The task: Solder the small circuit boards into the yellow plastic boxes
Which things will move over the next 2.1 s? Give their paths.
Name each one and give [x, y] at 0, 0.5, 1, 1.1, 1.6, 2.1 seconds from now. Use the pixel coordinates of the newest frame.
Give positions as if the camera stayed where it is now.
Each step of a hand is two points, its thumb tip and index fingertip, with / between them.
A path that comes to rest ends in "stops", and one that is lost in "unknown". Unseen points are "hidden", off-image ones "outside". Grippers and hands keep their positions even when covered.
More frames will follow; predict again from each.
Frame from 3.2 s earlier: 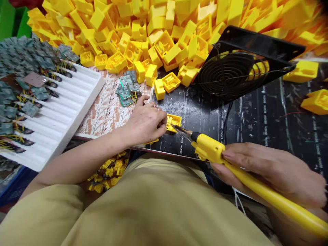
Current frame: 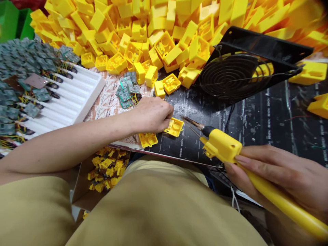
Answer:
yellow soldering gun: [223, 145] [196, 101] [173, 62] [158, 62] [194, 107] [190, 103]
yellow plastic box: [174, 127] [176, 134] [96, 179] [95, 178] hidden hidden
yellow plastic box: [159, 89] [159, 89] [159, 89] [160, 92] [174, 129] [178, 127]
left hand: [164, 119]/[163, 121] [169, 150]/[175, 132] [106, 170]/[113, 156] [120, 147]/[124, 136] [131, 123]/[133, 123] [144, 120]/[154, 122]

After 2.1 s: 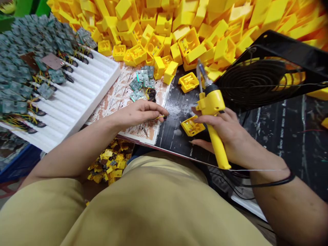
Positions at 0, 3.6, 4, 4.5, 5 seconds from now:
yellow soldering gun: [212, 103] [260, 137] [210, 113] [218, 133] [227, 157]
yellow plastic box: [192, 126] [183, 130] [181, 129] stops
left hand: [160, 115]/[168, 118] [173, 126]/[170, 127] [157, 126]/[162, 119] [168, 123]/[170, 125] [172, 123]/[170, 124]
right hand: [192, 139]/[193, 122] [222, 166]/[240, 139] [182, 144]/[191, 130] unknown

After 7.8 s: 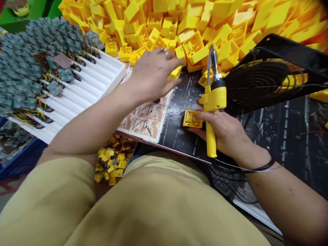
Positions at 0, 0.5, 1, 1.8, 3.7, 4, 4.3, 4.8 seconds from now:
yellow soldering gun: [215, 99] [224, 104] [212, 105] [200, 105] hidden [217, 150] [206, 147] [220, 146]
yellow plastic box: [193, 119] [200, 124] [193, 127] [190, 128] [201, 127] stops
yellow plastic box: [176, 98] [177, 125] [174, 125] [176, 122] [176, 126] stops
right hand: [193, 128]/[194, 117] [203, 133]/[203, 120] [188, 138]/[187, 123] [179, 134]/[180, 119] unknown

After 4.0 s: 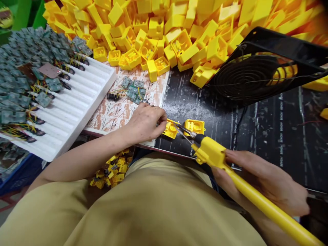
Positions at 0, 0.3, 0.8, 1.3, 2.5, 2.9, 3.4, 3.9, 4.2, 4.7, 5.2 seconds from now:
yellow soldering gun: [211, 152] [200, 149] [213, 147] [225, 144] [215, 152] [245, 115] [219, 98] [195, 95] [194, 94] [207, 110] [224, 130]
yellow plastic box: [195, 127] [195, 127] [195, 127] [195, 127] [195, 127] [195, 127] [195, 123] [176, 120] [179, 117] stops
yellow plastic box: [171, 128] [171, 128] [171, 128] [170, 128] [172, 128] [171, 128] [177, 148] stops
left hand: [163, 121]/[162, 123] [164, 121]/[162, 122] [165, 121]/[161, 123] [162, 121]/[162, 121] [161, 129]/[158, 131] [161, 129]/[157, 130] [171, 153]/[184, 138] [144, 91]/[147, 90] [151, 81]/[153, 84] [166, 109]/[168, 111] [171, 111]/[170, 112]
right hand: [211, 163]/[215, 154] [202, 160]/[205, 163] [220, 160]/[219, 163] [230, 166]/[239, 141] [224, 167]/[233, 167] [218, 143]/[214, 127] [199, 132]/[198, 116] [177, 130]/[178, 112] [177, 127]/[176, 110] unknown

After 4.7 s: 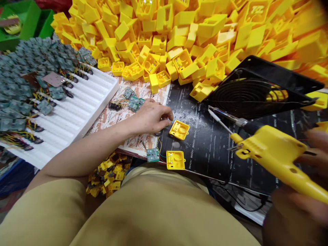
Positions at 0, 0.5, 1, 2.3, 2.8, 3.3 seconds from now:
yellow soldering gun: [208, 127] [224, 148] [211, 148] [196, 111] [207, 131] [221, 156]
yellow plastic box: [179, 130] [180, 129] [181, 130] [179, 130] [184, 128] [186, 127]
left hand: [168, 122]/[169, 122] [172, 123]/[171, 124] [172, 123]/[172, 124] [172, 116]/[173, 116] [176, 123]/[175, 125] [175, 125]/[173, 126]

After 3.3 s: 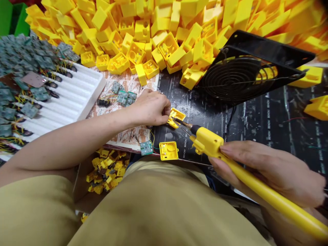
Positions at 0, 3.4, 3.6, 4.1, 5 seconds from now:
yellow soldering gun: [208, 141] [236, 113] [197, 100] [200, 109] [177, 92]
yellow plastic box: hidden [173, 118] [173, 119] [175, 138] [175, 138]
yellow plastic box: [141, 74] [149, 134] [159, 140] [140, 130] [166, 116]
left hand: [166, 116]/[164, 118] [162, 151]/[167, 114] [156, 143]/[162, 128] [141, 142]/[148, 119] [121, 100]/[125, 91]
right hand: [212, 158]/[216, 159] [215, 144]/[214, 125] [175, 135]/[180, 117] [171, 156]/[181, 128] [169, 124]/[165, 111]

